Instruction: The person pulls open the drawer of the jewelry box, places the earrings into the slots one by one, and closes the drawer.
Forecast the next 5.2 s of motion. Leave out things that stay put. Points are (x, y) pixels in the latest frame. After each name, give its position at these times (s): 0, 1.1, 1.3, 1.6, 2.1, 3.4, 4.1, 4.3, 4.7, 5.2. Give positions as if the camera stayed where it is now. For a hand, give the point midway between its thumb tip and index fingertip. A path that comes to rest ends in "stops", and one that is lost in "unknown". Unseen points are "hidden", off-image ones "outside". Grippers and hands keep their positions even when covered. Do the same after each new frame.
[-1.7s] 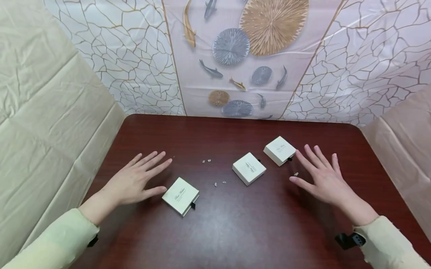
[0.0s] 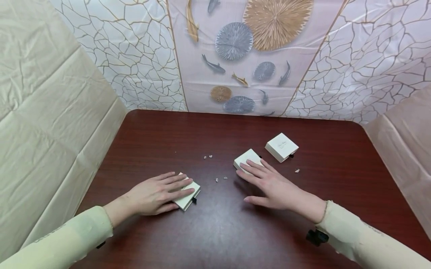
white jewelry box with drawer: (183, 191) (183, 182) (182, 180) (181, 176) (179, 166) (176, 153) (176, 150) stops
left hand: (190, 197) (191, 187) (191, 184) (189, 180) (188, 170) (185, 155) unknown
right hand: (245, 184) (224, 186) (222, 183) (218, 178) (210, 173) (196, 155) (195, 149) stops

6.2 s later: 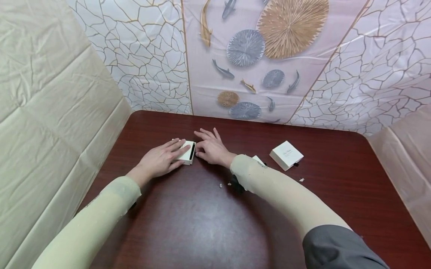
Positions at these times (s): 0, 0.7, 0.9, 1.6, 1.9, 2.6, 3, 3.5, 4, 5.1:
right hand: (203, 155) (207, 156) (208, 156) (212, 156) (212, 156) (213, 157) (213, 157) (216, 154) (219, 157) (215, 163)

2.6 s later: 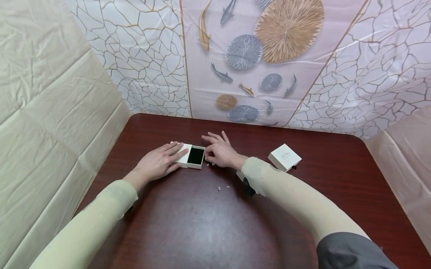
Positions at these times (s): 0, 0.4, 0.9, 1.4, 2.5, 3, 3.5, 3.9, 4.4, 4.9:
small flower stud earring: (207, 164) (207, 164) (207, 164) (207, 164) hidden (207, 164) (207, 163) (205, 157) (200, 150) (196, 149)
right hand: (212, 159) (212, 159) (215, 157) (218, 159) (213, 165) (213, 166) (213, 164) (212, 156) (206, 150) (202, 149)

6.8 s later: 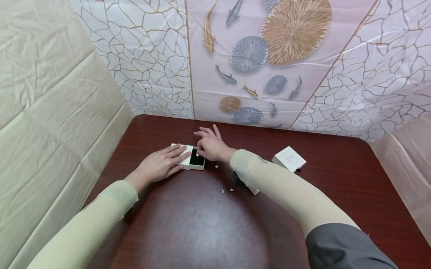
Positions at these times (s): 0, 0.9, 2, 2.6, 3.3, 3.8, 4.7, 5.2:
small flower stud earring: (217, 167) (217, 167) (217, 167) hidden hidden hidden (211, 158) (205, 153)
right hand: (205, 153) (206, 152) (223, 164) (224, 167) (224, 167) (224, 166) (219, 158) (211, 154)

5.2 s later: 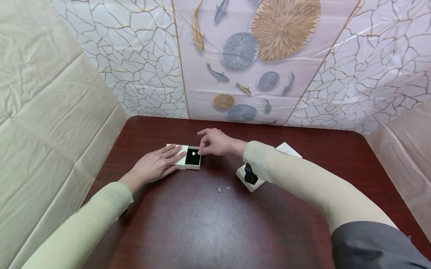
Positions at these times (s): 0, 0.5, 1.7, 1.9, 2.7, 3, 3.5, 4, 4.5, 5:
small flower stud earring: (199, 152) (196, 155) (193, 161) stops
right hand: (206, 153) (203, 154) (200, 160) (200, 160) (201, 160) (202, 159) (201, 158) (206, 153) (212, 156) (210, 159)

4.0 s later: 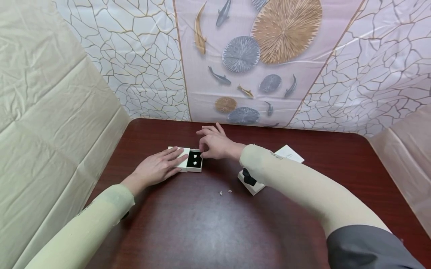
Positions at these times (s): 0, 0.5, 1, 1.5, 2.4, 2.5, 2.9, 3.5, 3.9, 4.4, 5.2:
right hand: (207, 155) (213, 159) (211, 161) (211, 162) (209, 161) (209, 161) (205, 161) (199, 162) (196, 161) (197, 161) (223, 156)

